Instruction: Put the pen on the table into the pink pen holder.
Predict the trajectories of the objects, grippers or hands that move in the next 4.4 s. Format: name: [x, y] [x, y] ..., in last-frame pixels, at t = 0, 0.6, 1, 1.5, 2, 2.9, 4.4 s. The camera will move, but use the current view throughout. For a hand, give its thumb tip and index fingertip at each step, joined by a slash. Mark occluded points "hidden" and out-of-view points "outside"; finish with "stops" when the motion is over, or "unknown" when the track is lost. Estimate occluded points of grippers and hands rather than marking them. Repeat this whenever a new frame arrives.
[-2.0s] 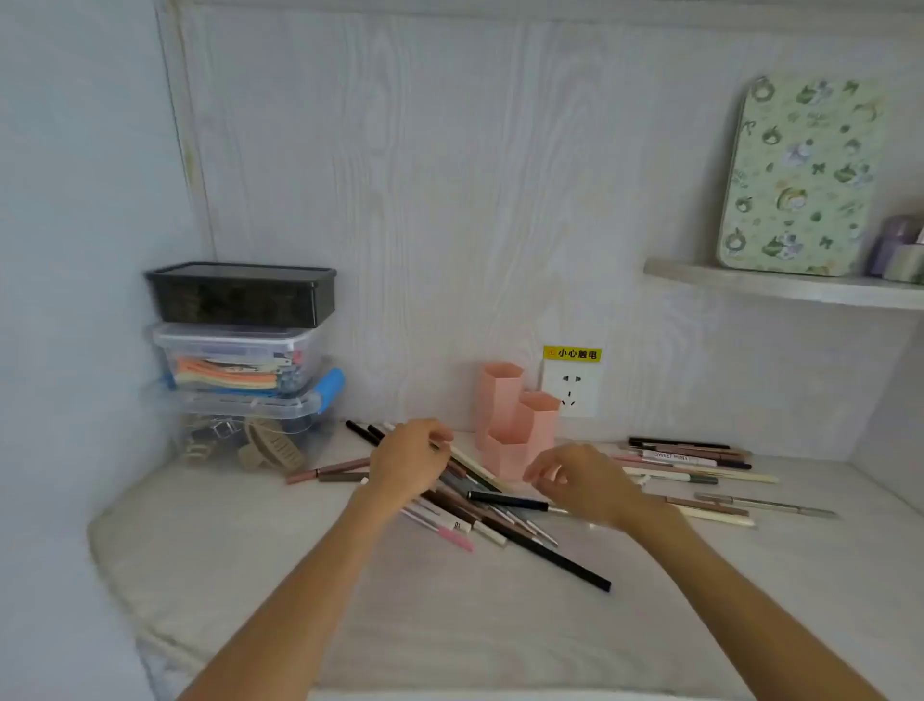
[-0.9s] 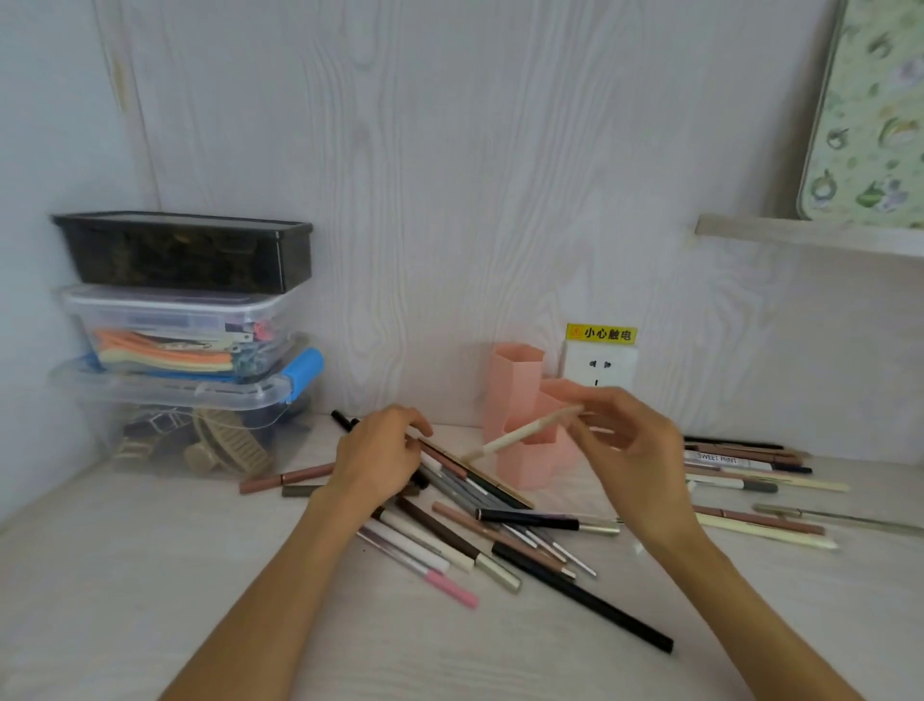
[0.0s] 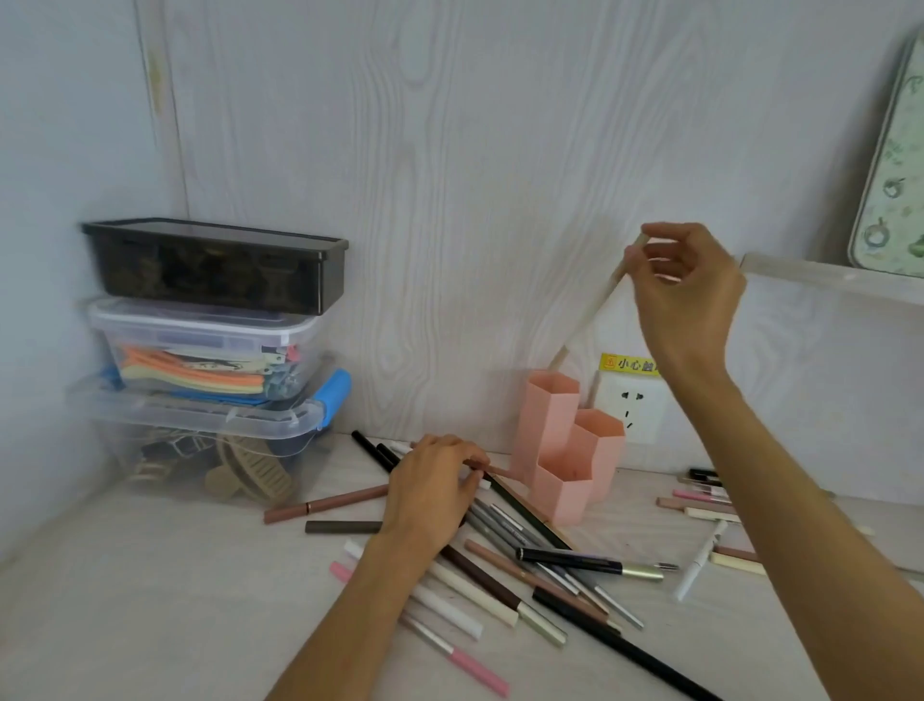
cream pen: [598, 302] [557, 365] [581, 377] stops
slim reddish-brown pen: [484, 467] [483, 400] [463, 377] [518, 337] [540, 363] stops
pink pen with clear barrel: [424, 632] [424, 632] [424, 632] [424, 632] [424, 632] [481, 543] [532, 373]
slim tan pen: hidden hidden hidden hidden [523, 512] [531, 506] [587, 437]
thick black pen with silver cap: [589, 564] [589, 564] [563, 561] [607, 558] [596, 565] [710, 537] [710, 537]
left hand: [482, 462]/[493, 450] [485, 418]/[484, 404] [465, 373]/[419, 323] [528, 348]/[516, 297] [517, 474]/[511, 467] [484, 541]/[492, 528] [463, 482]/[469, 483]
right hand: [636, 249]/[640, 231] [570, 374]/[561, 345] [563, 568]/[557, 544] [595, 541]/[591, 549] [569, 534]/[568, 534] [581, 534]/[575, 530] [640, 436]/[636, 421]

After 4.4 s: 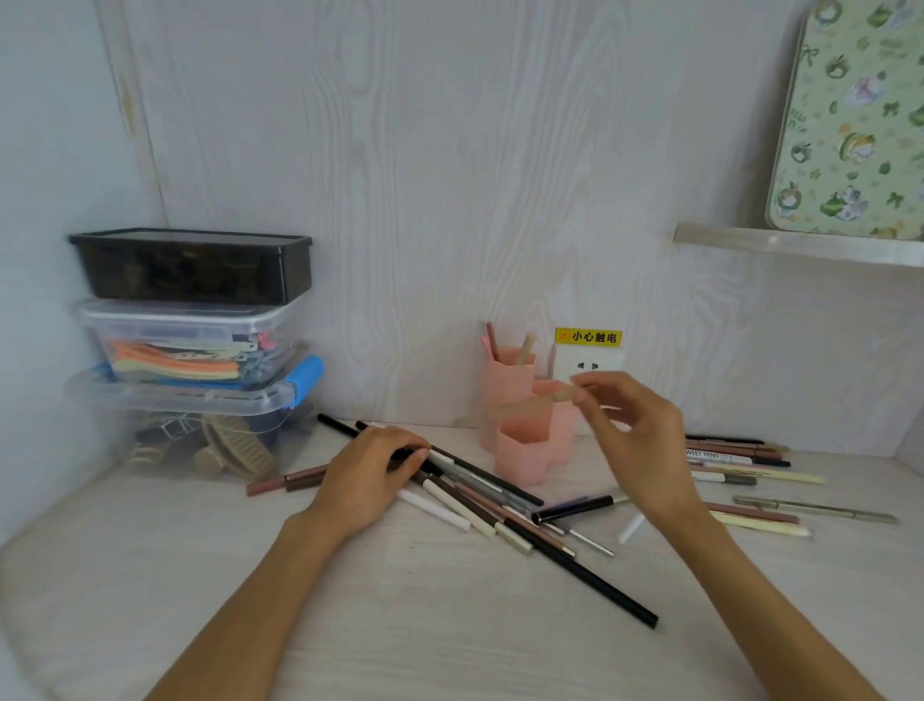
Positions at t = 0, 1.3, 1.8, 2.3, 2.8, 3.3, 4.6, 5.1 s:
slim tan pen: [534, 400] [518, 348] [518, 348] [518, 348] [518, 348] [518, 348] hidden hidden
gray pen with silver cap: hidden [496, 495] [497, 489] [431, 366] [498, 322] hidden hidden hidden
thin black pen: [488, 476] [488, 476] [488, 476] [489, 466] [495, 468] [490, 467] [496, 338] [492, 342]
gray pen with silver cap: [560, 525] [560, 525] [560, 525] [560, 525] [560, 525] [560, 525] [560, 525] [527, 507]
left hand: [428, 449]/[435, 452] [461, 472]/[486, 469] [466, 471]/[486, 464] [437, 369]/[401, 308] [504, 329]/[490, 290] [456, 398]/[456, 350] [449, 466]/[464, 460] [491, 487]/[504, 484]
right hand: [574, 394]/[568, 380] [513, 494]/[517, 501] [543, 502]/[543, 494] [518, 498]/[524, 495] [526, 490]/[540, 500] [528, 488]/[537, 496] [503, 334]/[501, 327] [550, 525]/[553, 516]

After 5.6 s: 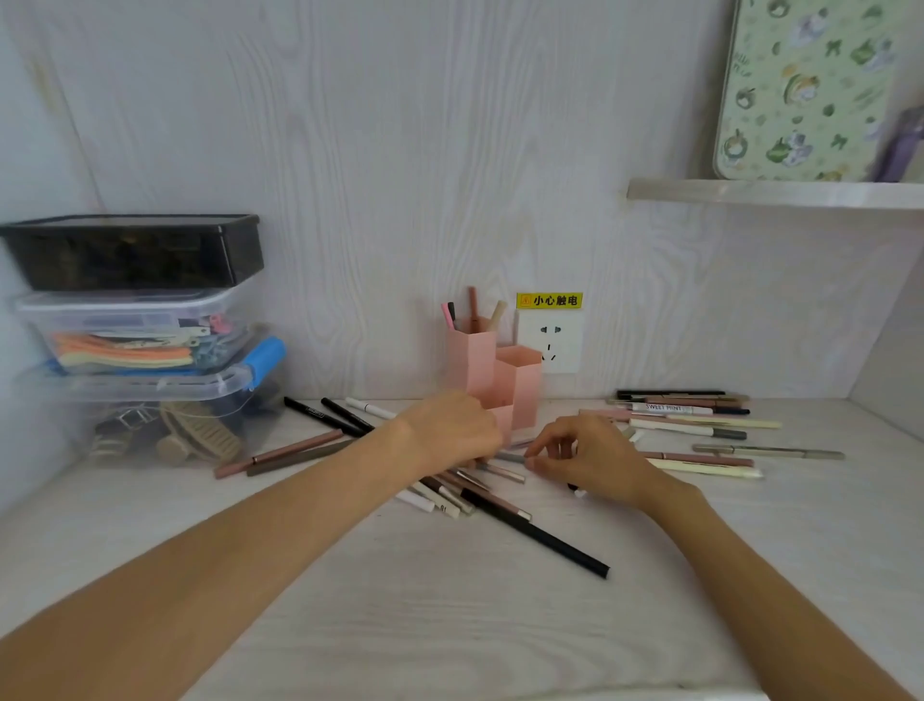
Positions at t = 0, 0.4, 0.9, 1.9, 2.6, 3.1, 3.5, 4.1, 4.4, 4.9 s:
gray pen with silver cap: [494, 468] [483, 417] [396, 260] [460, 314] hidden hidden hidden hidden hidden hidden
gray pen with silver cap: [511, 458] [498, 454] [492, 455] [504, 428] [489, 272] [468, 313] [468, 313] [468, 313] [468, 313] hidden
gray pen with silver cap: hidden [450, 458] [450, 458] [450, 458] [450, 458] [450, 458] [450, 458] [449, 434] [397, 301] [462, 276]
dusty pink pen with silver tip: [488, 494] [488, 494] [488, 494] [488, 494] [488, 494] [488, 494] [469, 460] [481, 462] stops
left hand: [467, 437]/[466, 449] [487, 425]/[489, 411] [396, 255]/[327, 216] [405, 519]/[413, 428] [420, 438]/[423, 438] [403, 425]/[410, 422] [422, 427]/[444, 421] [412, 413]/[423, 412] [414, 329]/[379, 239] [471, 295]/[457, 229]
right hand: [527, 464]/[528, 464] [525, 463]/[530, 465] [524, 462]/[525, 461] [537, 427]/[533, 427] [496, 239]/[509, 219] [482, 296]/[482, 279] [508, 475]/[512, 466] [514, 468]/[515, 459] stops

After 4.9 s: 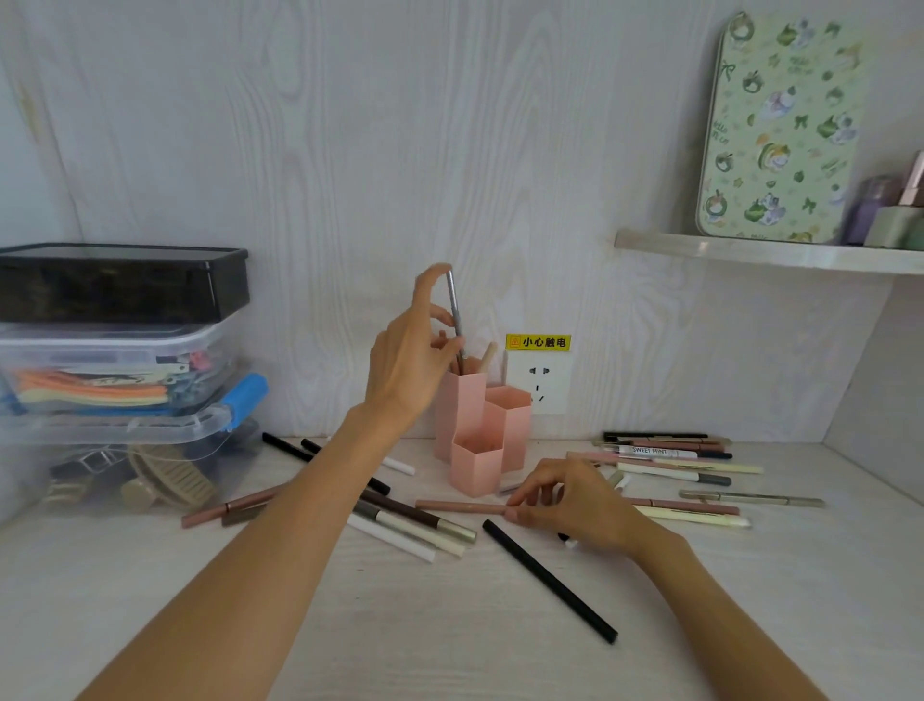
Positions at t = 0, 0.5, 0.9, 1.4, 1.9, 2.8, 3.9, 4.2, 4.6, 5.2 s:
gray pen with silver cap: [455, 318] [459, 348] stops
dusty pink pen with silver tip: [474, 507] [479, 510] [510, 452] [496, 316] [467, 360] hidden hidden hidden hidden hidden
white pen: [387, 536] [387, 536] [387, 536] [387, 536] [387, 536] [410, 488] [454, 418] stops
long black pen: [549, 581] [549, 581] [549, 581] [549, 581] [549, 581] [542, 535] [556, 538] [558, 520] [549, 412] [460, 335]
left hand: [463, 337]/[451, 272] [441, 357]/[443, 322] [405, 498]/[401, 497] [403, 506]/[402, 485] [361, 477]/[375, 467] [423, 488]/[429, 477] [442, 402]/[417, 370] [418, 494]/[414, 465] [413, 499]/[416, 474] [402, 484]/[393, 471]
right hand: [505, 515]/[508, 508] [516, 519]/[511, 503] [541, 447]/[534, 438] [521, 291]/[536, 272] [472, 356]/[471, 344] [484, 506]/[494, 505] [485, 510]/[494, 502] [504, 484]/[493, 477] [597, 394]/[599, 386] [470, 317]/[477, 302]

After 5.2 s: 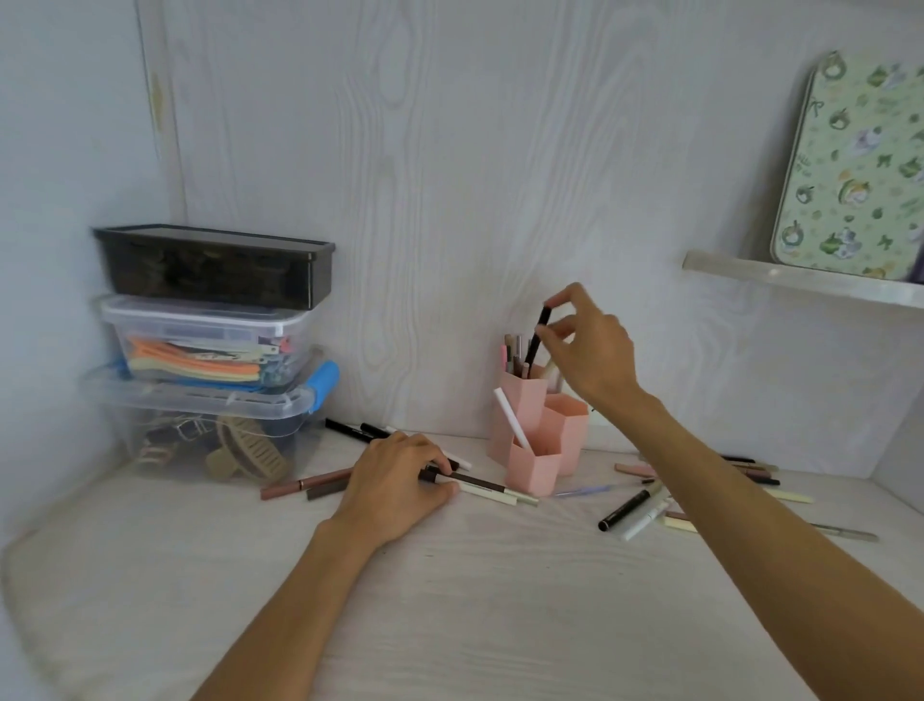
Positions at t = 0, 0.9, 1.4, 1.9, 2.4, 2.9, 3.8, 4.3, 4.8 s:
long black pen: [536, 341] [516, 363] [516, 363] [516, 363] [516, 363] [516, 363] hidden hidden hidden
cream pen with dark end: [478, 491] [483, 488] [453, 379] [514, 362] [520, 351] hidden hidden hidden hidden
brown pen with silver cap: [487, 486] [482, 481] [491, 498] [488, 497] [491, 496] [590, 406] [498, 409] stops
gray-brown pen: [332, 487] [332, 487] [332, 487] [332, 487] [332, 487] [332, 487] [363, 463] [376, 453] [547, 362]
black pen: [404, 448] [404, 448] [404, 448] [404, 448] [404, 448] [404, 448] [444, 486] [506, 504] [518, 499]
left hand: [463, 478]/[454, 466] [435, 477]/[438, 465] [434, 359]/[421, 337] [524, 356]/[521, 355] [423, 449]/[431, 425] [468, 482]/[497, 460] [436, 477]/[423, 478] [387, 382]/[393, 377] [525, 326]/[518, 323]
right hand: [541, 325]/[548, 311] [528, 488]/[542, 493] [548, 503]/[547, 494] [547, 502]/[547, 496] [548, 502]/[547, 497] [646, 375]/[653, 373] [442, 490]/[468, 480] [540, 515]/[538, 512] [544, 509]/[546, 507]

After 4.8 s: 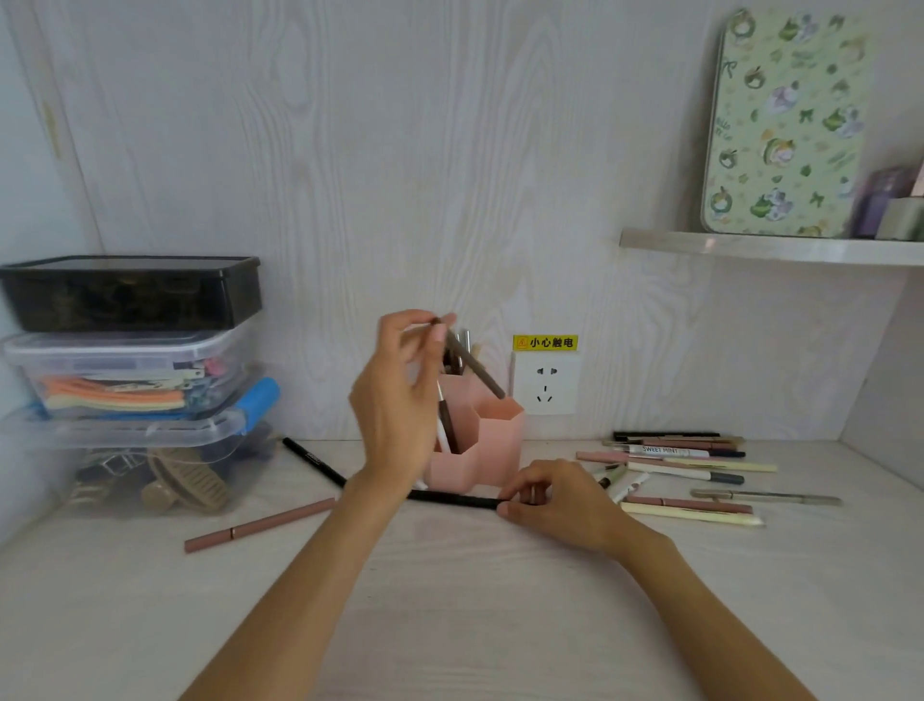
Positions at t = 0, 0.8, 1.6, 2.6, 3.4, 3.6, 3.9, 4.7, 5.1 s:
gray-brown pen: [469, 358] [522, 400] stops
black pen: [465, 500] [465, 507] [469, 381] [445, 352] stops
rose-brown pen with silver ring: [260, 525] [259, 514] [364, 492] [384, 491] [357, 412] [382, 356] [490, 382] [521, 401] [521, 401]
thin lavender pen: [537, 481] [537, 481] [537, 481] [537, 481] [539, 480] [544, 482] [545, 482] [548, 481] [603, 410]
left hand: [441, 323]/[434, 320] [327, 485]/[330, 471] [403, 485]/[420, 469] [397, 482]/[405, 468] [352, 404]/[329, 363] [369, 346]/[328, 317] [488, 355]/[470, 329] [399, 406]/[404, 390] [383, 466]/[380, 482]
right hand: [496, 508]/[499, 505] [502, 512]/[497, 506] [493, 345]/[507, 308] [450, 347]/[453, 347] [540, 491]/[518, 483] [536, 489]/[520, 484] [534, 486]/[522, 482] [537, 483]/[524, 480] [606, 392]/[605, 381]

